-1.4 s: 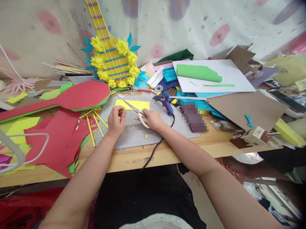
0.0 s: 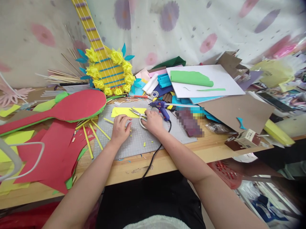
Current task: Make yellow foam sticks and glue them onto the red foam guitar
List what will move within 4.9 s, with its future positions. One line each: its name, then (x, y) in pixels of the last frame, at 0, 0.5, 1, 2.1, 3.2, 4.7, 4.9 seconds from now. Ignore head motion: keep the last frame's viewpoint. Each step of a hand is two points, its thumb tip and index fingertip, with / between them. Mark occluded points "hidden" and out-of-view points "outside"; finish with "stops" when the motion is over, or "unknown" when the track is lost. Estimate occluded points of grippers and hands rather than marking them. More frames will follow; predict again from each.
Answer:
bunch of yellow foam sticks: (91, 132) (91, 132) (91, 132) (95, 137) (120, 130) (149, 114) (148, 116)
yellow foam stick: (111, 122) (116, 129) (116, 129) (116, 129) (123, 131) hidden hidden
left hand: (131, 123)/(132, 121) (130, 120)/(128, 122) (124, 117)/(123, 124) (85, 138)/(99, 133) (115, 132)/(119, 130) (91, 128)/(85, 130) (87, 129)/(81, 130)
right hand: (142, 120)/(145, 115) (142, 117)/(142, 118) (140, 117)/(142, 120) (141, 122)/(139, 122) (142, 122)/(139, 122) (146, 107)/(145, 118) (143, 109)/(141, 119)

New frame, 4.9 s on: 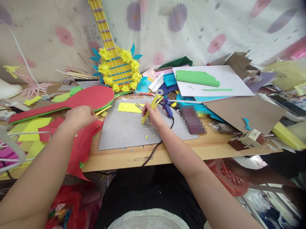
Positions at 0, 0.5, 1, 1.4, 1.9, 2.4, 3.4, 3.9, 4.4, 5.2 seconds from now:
red foam guitar: (84, 100) (84, 100) (84, 100) (84, 100) (84, 100) (84, 100) (84, 100) (84, 100) (84, 99) (116, 94)
bunch of yellow foam sticks: (152, 109) (142, 103) (136, 102) (144, 109) (148, 102) (144, 102) (137, 100) (143, 109) (144, 108) (146, 105)
left hand: (96, 118)/(90, 119) (139, 115)/(139, 109) (139, 118)/(136, 108) (137, 119)/(141, 116) (166, 139)/(166, 128) (122, 120)/(125, 119) (123, 107)/(124, 115) (107, 102)/(110, 104) (101, 104)/(102, 102) (107, 113)/(107, 110)
right hand: (147, 102)/(144, 112) (137, 96)/(137, 106) (129, 104)/(131, 112) (145, 118)/(149, 109) (149, 112)/(151, 110) (146, 112)/(148, 110) (141, 106)/(142, 105) (148, 113)/(147, 110) (149, 113)/(147, 111) (151, 110)/(149, 106)

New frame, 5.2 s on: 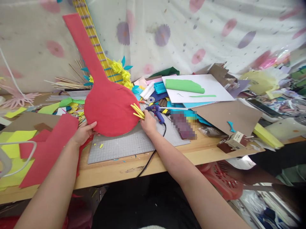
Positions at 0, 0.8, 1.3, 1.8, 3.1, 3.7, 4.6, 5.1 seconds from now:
red foam guitar: (108, 103) (101, 108) (79, 106) (61, 104) (71, 99) (73, 100) (88, 102) (95, 104)
yellow guitar with flowers: (108, 69) (108, 69) (108, 69) (108, 69) (106, 71) (114, 70) (165, 70) (165, 78)
bunch of yellow foam sticks: (139, 113) (129, 116) (130, 127) (134, 126) stops
left hand: (98, 123)/(99, 120) (92, 127)/(91, 119) (75, 122)/(74, 114) (43, 118)/(55, 111) (54, 114)/(54, 106) (54, 116)/(57, 110) (66, 113)/(73, 110) (75, 114)/(82, 115)
right hand: (143, 118)/(141, 114) (135, 121)/(134, 112) (135, 129)/(134, 123) (128, 115)/(131, 110) (120, 75)/(126, 72) (130, 77)/(138, 74) (165, 74)/(160, 75) (159, 79)/(156, 79)

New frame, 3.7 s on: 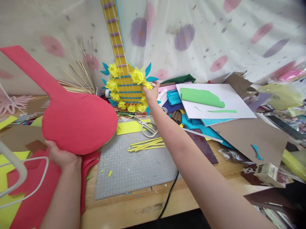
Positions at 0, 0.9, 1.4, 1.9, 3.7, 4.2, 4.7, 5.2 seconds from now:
red foam guitar: (75, 118) (95, 122) (103, 127) (95, 128) (123, 155) (125, 159) (128, 165) (128, 165)
yellow guitar with flowers: (125, 78) (186, 80) (184, 90) (184, 93) stops
bunch of yellow foam sticks: (147, 144) (147, 144) (147, 144) (147, 144) (161, 138) (159, 133) (160, 133) (158, 141)
left hand: (50, 140)/(54, 129) (66, 134)/(74, 127) (77, 134)/(85, 132) (70, 138)/(72, 138) (96, 142)/(109, 126) unknown
right hand: (143, 86)/(152, 81) (184, 85)/(176, 84) (177, 89)/(171, 88) (139, 127)/(137, 123) (149, 137)/(151, 134) (154, 130)/(153, 129) (153, 121)/(153, 122) (150, 132)/(152, 137)

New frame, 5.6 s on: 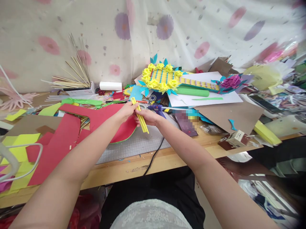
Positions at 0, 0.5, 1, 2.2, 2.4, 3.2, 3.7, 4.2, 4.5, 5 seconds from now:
red foam guitar: (107, 119) (107, 119) (107, 119) (107, 119) (107, 119) (107, 119) (107, 119) (107, 119) (111, 120) (114, 116)
bunch of yellow foam sticks: (140, 115) (112, 103) (107, 120) (114, 108) stops
yellow foam stick: hidden (147, 111) (139, 116) (126, 122) (127, 122) (128, 119) (128, 121) (126, 121) (124, 119) (126, 115)
left hand: (139, 104)/(140, 106) (116, 92)/(117, 93) (119, 111)/(117, 110) (130, 121)/(126, 121) (131, 120)/(126, 121) (132, 116)/(129, 114) (135, 119)/(131, 117) (131, 116)/(130, 113) (128, 115)/(126, 111) (129, 106)/(127, 108)
right hand: (134, 110)/(135, 115) (140, 104)/(139, 110) (132, 105)/(133, 111) (153, 119)/(156, 122) (164, 119)/(166, 123) (139, 112)/(142, 117) (133, 112)/(135, 116) (135, 113)/(139, 113) (133, 117)/(135, 113) (139, 110)/(139, 108)

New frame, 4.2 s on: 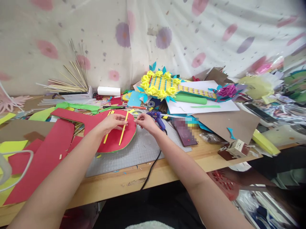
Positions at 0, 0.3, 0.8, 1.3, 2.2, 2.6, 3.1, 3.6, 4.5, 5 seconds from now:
red foam guitar: (105, 128) (108, 128) (111, 123) stops
yellow foam stick: (124, 128) (121, 126) (124, 121) (129, 121) (128, 121) (127, 121) (127, 122) (124, 119) (123, 118) (125, 118)
left hand: (130, 123)/(128, 120) (126, 121)/(124, 117) (127, 113)/(125, 114) (132, 112)/(128, 114) (131, 112)/(127, 114) (131, 112)/(125, 114) (129, 113)/(125, 115) (125, 109)/(123, 114) (125, 112)/(126, 114) (126, 113)/(126, 113)
right hand: (134, 120)/(138, 120) (131, 124)/(134, 119) (137, 117)/(138, 114) (133, 121)/(131, 123) (130, 121)/(129, 123) (130, 121)/(129, 123) (134, 118)/(133, 120) (146, 124)/(150, 128) (155, 118)/(158, 119) (154, 121)/(155, 123)

